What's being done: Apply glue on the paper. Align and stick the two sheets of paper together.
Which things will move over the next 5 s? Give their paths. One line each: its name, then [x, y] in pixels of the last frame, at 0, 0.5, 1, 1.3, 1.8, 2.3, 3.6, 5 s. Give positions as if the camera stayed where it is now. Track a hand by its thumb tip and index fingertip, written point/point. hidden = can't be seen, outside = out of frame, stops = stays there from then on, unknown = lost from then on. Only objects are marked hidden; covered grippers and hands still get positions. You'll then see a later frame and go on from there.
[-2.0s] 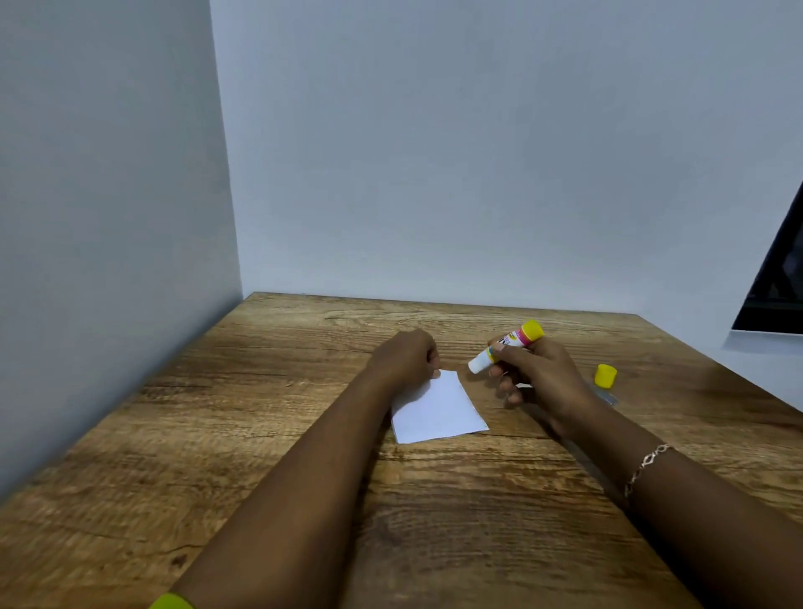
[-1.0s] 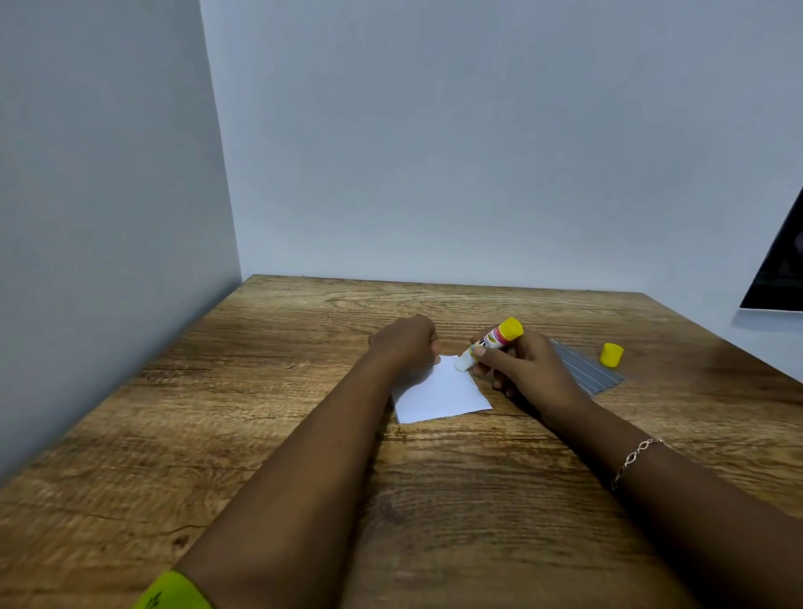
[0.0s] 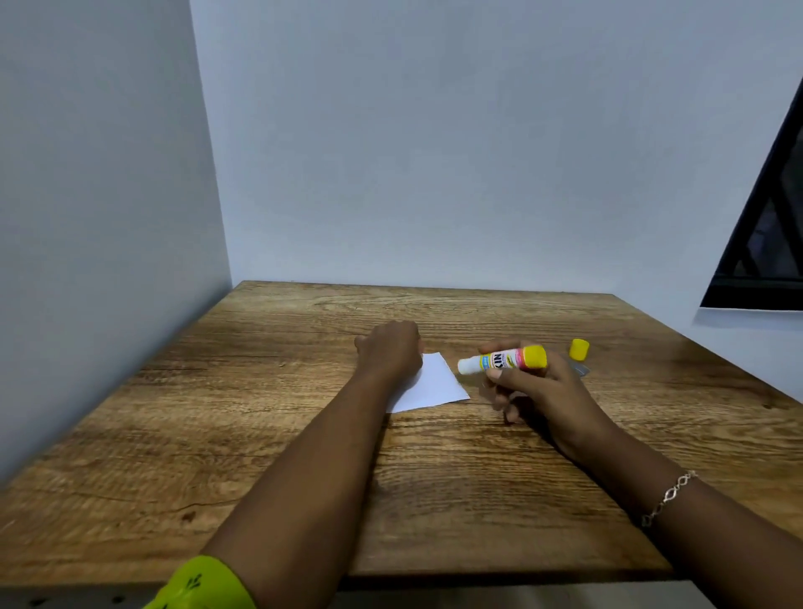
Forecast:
glue stick: [502, 360] [519, 353] [612, 346] stops
plain white paper sheet: [428, 384] [428, 384] [428, 384] [428, 384] [428, 384] [428, 384] [428, 384] [398, 375]
paper sheet with one gray striped side: [577, 369] [577, 369] [577, 369] [577, 369] [577, 369] [517, 353] [475, 337] [459, 360]
left hand: [410, 344]/[414, 343] [406, 345]/[418, 347] [405, 346]/[420, 351] [407, 346]/[424, 351] [411, 347]/[422, 350] [418, 343]/[418, 348] [458, 306]/[452, 317] [393, 339]/[390, 328]
right hand: [483, 369]/[477, 355] [507, 358]/[496, 337] [594, 349]/[605, 325] [597, 351]/[609, 328] [650, 309]/[679, 294] [500, 358]/[512, 340] [483, 314]/[484, 313] [481, 325]/[480, 317]

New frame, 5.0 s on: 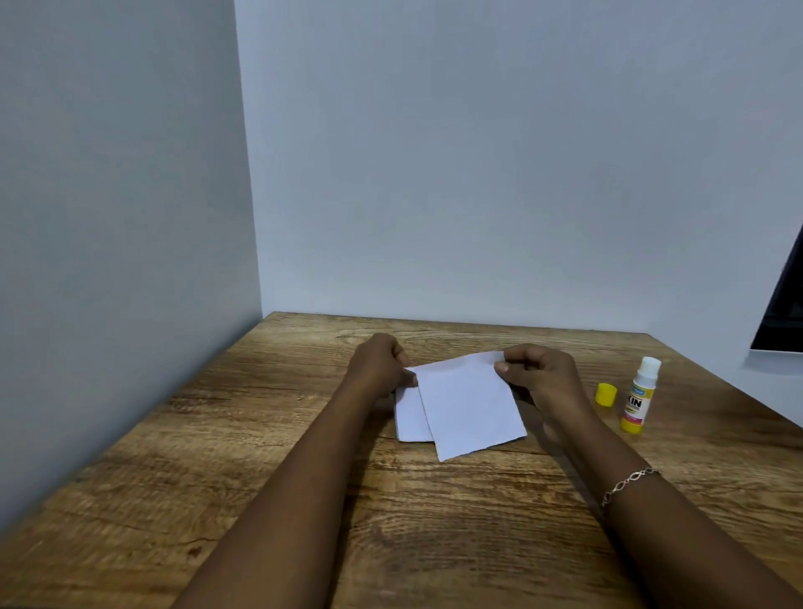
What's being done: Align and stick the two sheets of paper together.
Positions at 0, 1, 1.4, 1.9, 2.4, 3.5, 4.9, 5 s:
plain white paper sheet: [412, 413] [427, 391] [429, 395] [428, 393] [427, 402] [423, 390] hidden hidden
paper sheet with one gray striped side: [468, 404] [472, 380] [472, 378] [473, 375] [472, 375] [471, 368] [448, 355] [442, 357]
left hand: [408, 376]/[405, 366] [428, 349]/[432, 342] [432, 343]/[431, 336] [436, 340]/[435, 337] [438, 339]/[436, 336] [435, 308]/[446, 315] [429, 307]/[433, 306] [426, 306]/[430, 306]
right hand: [496, 366]/[495, 358] [498, 359]/[504, 347] [502, 353]/[507, 341] [503, 351]/[510, 339] [503, 351]/[511, 342] [504, 347]/[506, 349] [472, 320]/[473, 309] [450, 315]/[451, 308]

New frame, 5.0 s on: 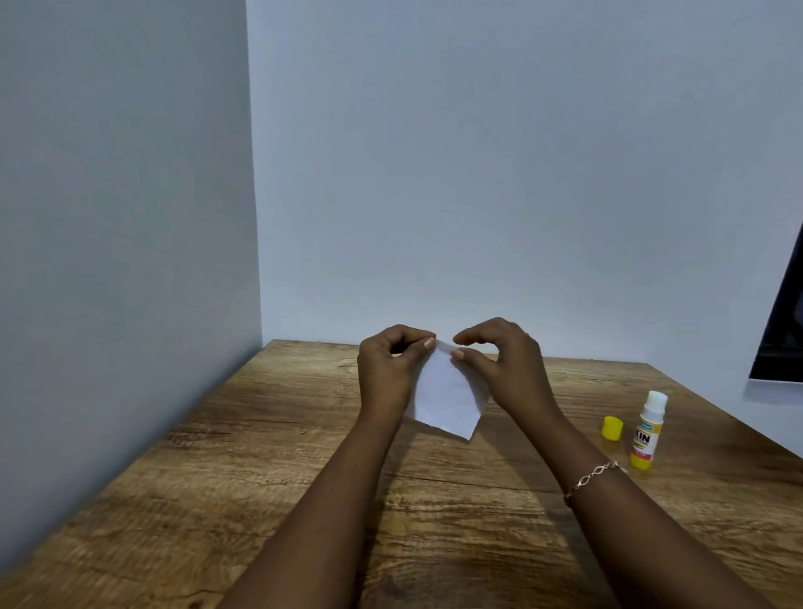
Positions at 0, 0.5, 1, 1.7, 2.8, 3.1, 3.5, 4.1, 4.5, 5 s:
paper sheet with one gray striped side: [448, 392] [449, 403] [448, 385] [453, 398] [437, 384] [433, 381] [444, 377] [455, 398] [451, 391] [435, 382]
left hand: [431, 339]/[435, 340] [439, 346]/[442, 349] [419, 339]/[422, 341] [446, 346]/[448, 335] [424, 332]/[429, 336] [409, 328]/[412, 334] [412, 331]/[412, 329] [450, 351]/[447, 358] [438, 342]/[438, 348] [406, 331]/[408, 339]
right hand: [455, 349]/[456, 341] [443, 353]/[444, 356] [477, 353]/[478, 358] [469, 361]/[467, 360] [462, 378]/[462, 380] [467, 373]/[469, 376] [475, 361]/[477, 361] [458, 364]/[456, 360] [457, 372]/[460, 372] [467, 371]/[467, 377]

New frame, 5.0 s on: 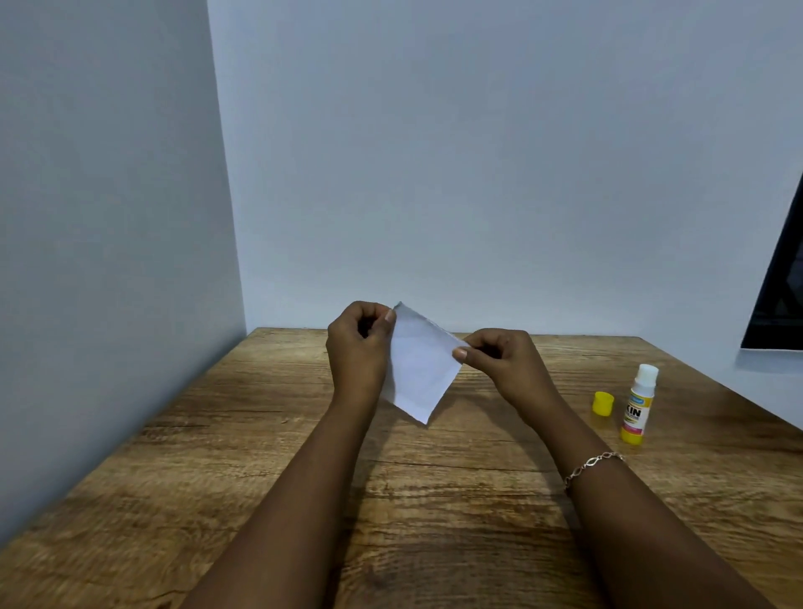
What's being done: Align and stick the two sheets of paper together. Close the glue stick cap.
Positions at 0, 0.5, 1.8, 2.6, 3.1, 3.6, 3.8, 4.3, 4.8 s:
paper sheet with one gray striped side: [420, 363] [444, 386] [430, 358] [426, 381] [417, 404] [428, 408] [444, 418] stops
left hand: [388, 311]/[390, 319] [445, 334]/[445, 322] [397, 308]/[401, 319] [403, 371]/[394, 346] [392, 396]/[398, 380] [416, 404]/[398, 388] [428, 401]/[404, 379] [443, 389]/[423, 365] [446, 388]/[427, 363]
right hand: [454, 350]/[454, 357] [450, 347]/[453, 353] [457, 339]/[457, 349] [425, 387]/[453, 346] [422, 406]/[438, 363] [425, 427]/[446, 396] [460, 376]/[468, 355] [599, 370]/[635, 316] [615, 422]/[619, 388]

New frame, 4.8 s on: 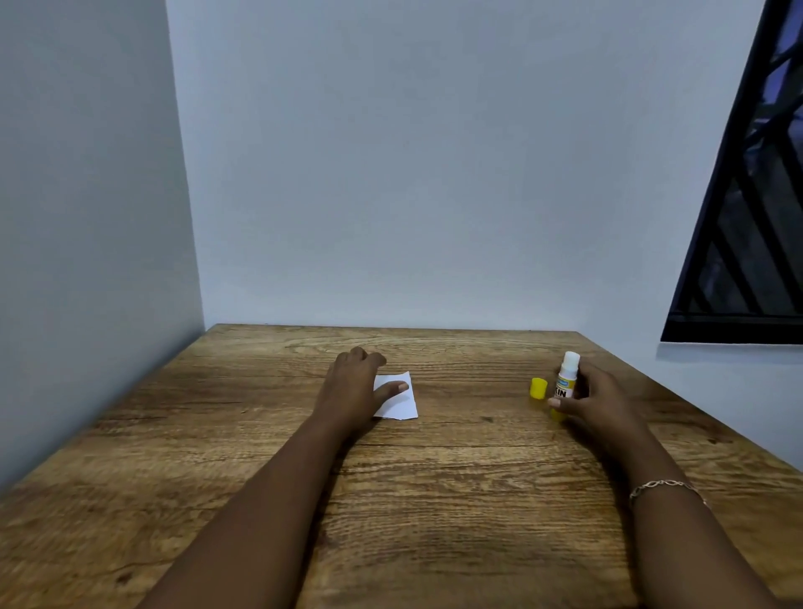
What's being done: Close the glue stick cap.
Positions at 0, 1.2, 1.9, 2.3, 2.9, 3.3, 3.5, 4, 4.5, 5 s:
glue stick: [565, 385] [420, 361] [418, 360] [424, 362] [424, 364] [427, 362] [422, 362] [425, 365] stops
left hand: [401, 377]/[385, 355] [426, 359]/[435, 352] [427, 353]/[434, 348] [433, 357]/[442, 350] [430, 356]/[442, 352] [435, 356]/[447, 354] [430, 352]/[441, 351] [432, 355]/[442, 352] stops
right hand: [548, 404]/[552, 374] [411, 396]/[406, 363] [410, 399]/[403, 368] [413, 403]/[411, 380] [416, 399]/[408, 384] [417, 408]/[413, 389] [416, 396]/[404, 383] [415, 401]/[405, 384] stops

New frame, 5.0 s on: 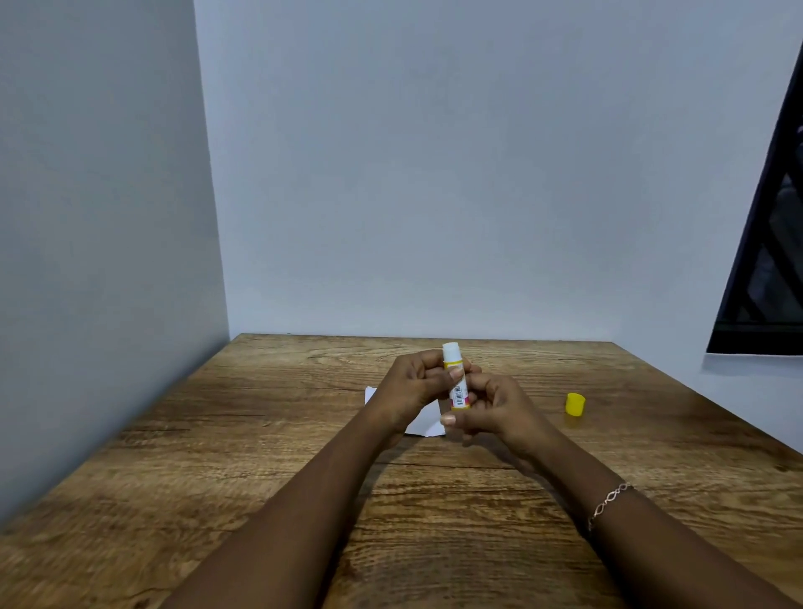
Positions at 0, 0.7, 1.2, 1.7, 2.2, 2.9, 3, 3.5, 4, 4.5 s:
left hand: [461, 372]/[474, 368] [456, 369]/[469, 368] [457, 371]/[472, 369] [458, 372]/[470, 369] [458, 370]/[468, 367] [464, 378]/[475, 373] [463, 377]/[472, 371] [463, 376]/[475, 369] [462, 387]/[468, 377] [462, 390]/[461, 379]
right hand: [441, 423]/[436, 401] [451, 414]/[436, 398] [453, 412]/[437, 397] [456, 412]/[438, 401] [460, 408]/[440, 395] [455, 427]/[444, 404] [455, 425]/[443, 402] [452, 426]/[448, 406] [446, 430]/[443, 408] [447, 432]/[438, 405]

